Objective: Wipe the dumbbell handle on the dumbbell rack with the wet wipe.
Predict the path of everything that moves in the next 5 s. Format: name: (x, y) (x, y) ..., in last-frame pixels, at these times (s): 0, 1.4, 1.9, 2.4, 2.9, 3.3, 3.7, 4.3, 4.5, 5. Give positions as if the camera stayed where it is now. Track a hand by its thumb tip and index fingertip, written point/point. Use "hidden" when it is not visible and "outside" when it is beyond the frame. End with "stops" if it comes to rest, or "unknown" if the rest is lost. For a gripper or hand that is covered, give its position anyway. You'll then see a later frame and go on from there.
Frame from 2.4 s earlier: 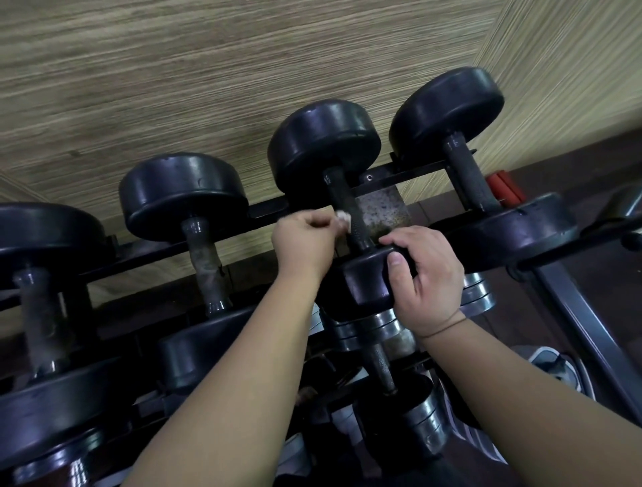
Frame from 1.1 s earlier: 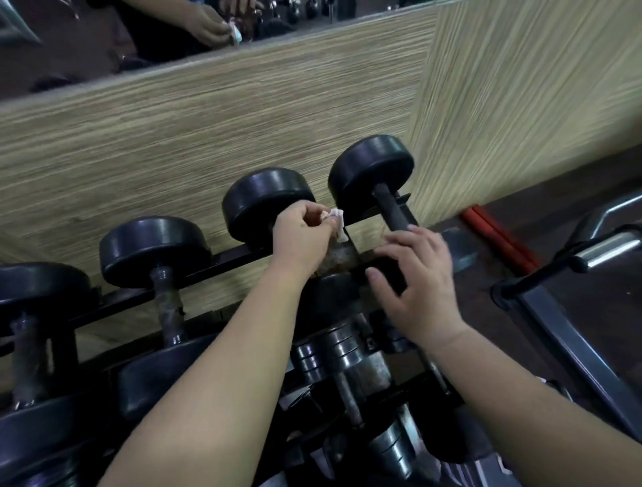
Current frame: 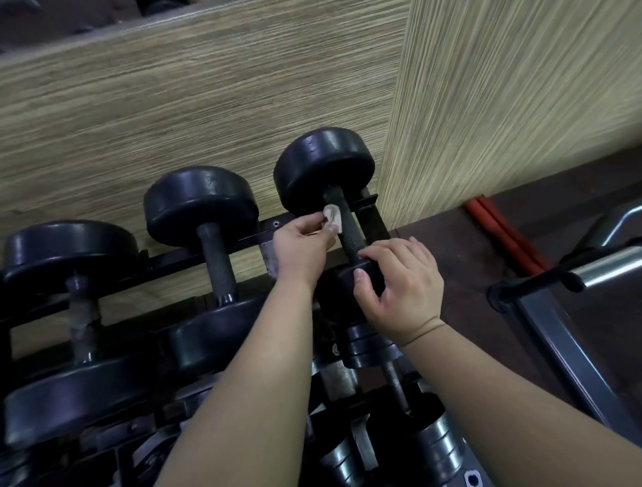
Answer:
crumpled white wet wipe: (332, 217) (323, 209) (321, 203) (323, 206) (347, 250) (379, 231) (409, 230) (397, 204) (389, 203) (354, 205)
left hand: (332, 229)/(325, 217) (328, 210)/(327, 213) (328, 215)/(321, 212) (329, 211)/(324, 214) (339, 256)/(334, 258) (372, 239)/(371, 237) (396, 225)/(390, 238) (388, 268)/(370, 258) (377, 270)/(364, 257) (376, 273)/(359, 256)
right hand: (362, 265)/(366, 253) (365, 266)/(366, 253) (364, 266)/(366, 253) (366, 267)/(365, 252) (368, 266)/(365, 254) (391, 237)/(393, 203) (411, 243)/(414, 229) (400, 212)/(405, 199) (390, 222)/(389, 197) (360, 206)/(362, 201)

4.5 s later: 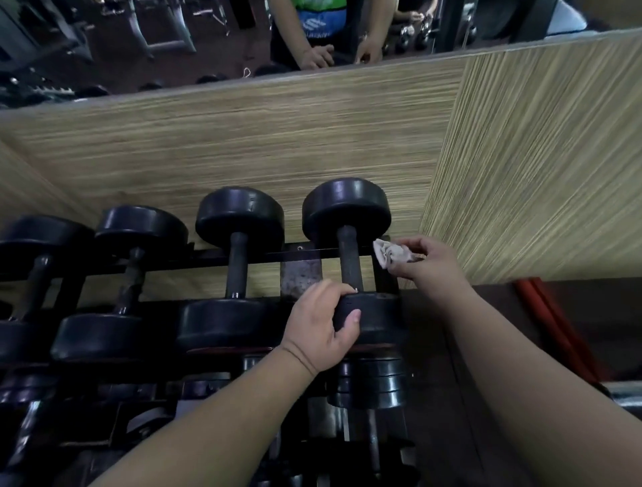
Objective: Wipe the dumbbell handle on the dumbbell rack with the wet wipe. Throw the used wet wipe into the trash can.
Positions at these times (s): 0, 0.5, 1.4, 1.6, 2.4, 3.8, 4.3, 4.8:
crumpled white wet wipe: (389, 253) (362, 248) (347, 230) (344, 247) (352, 256) (349, 258) (359, 261) (393, 286)
right hand: (387, 270)/(391, 248) (366, 249)/(371, 246) (351, 234)/(351, 228) (349, 262)/(349, 256) (357, 259)/(356, 250) (352, 270)/(354, 266) (361, 278)/(360, 264) (397, 291)/(398, 287)

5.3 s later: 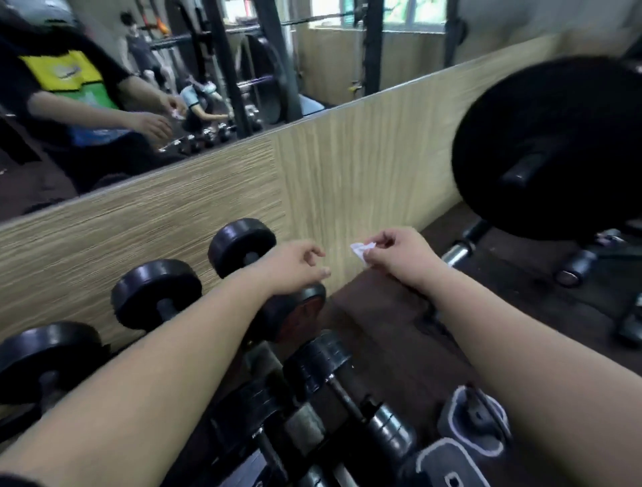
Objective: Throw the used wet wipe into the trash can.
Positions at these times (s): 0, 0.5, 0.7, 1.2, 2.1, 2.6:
crumpled white wet wipe: (362, 250) (504, 365) outside hidden hidden hidden
left hand: (331, 271)/(324, 257) (458, 344)/(409, 342) (569, 430)/(501, 408) outside unknown
right hand: (365, 254)/(366, 253) (517, 378)/(519, 380) outside unknown

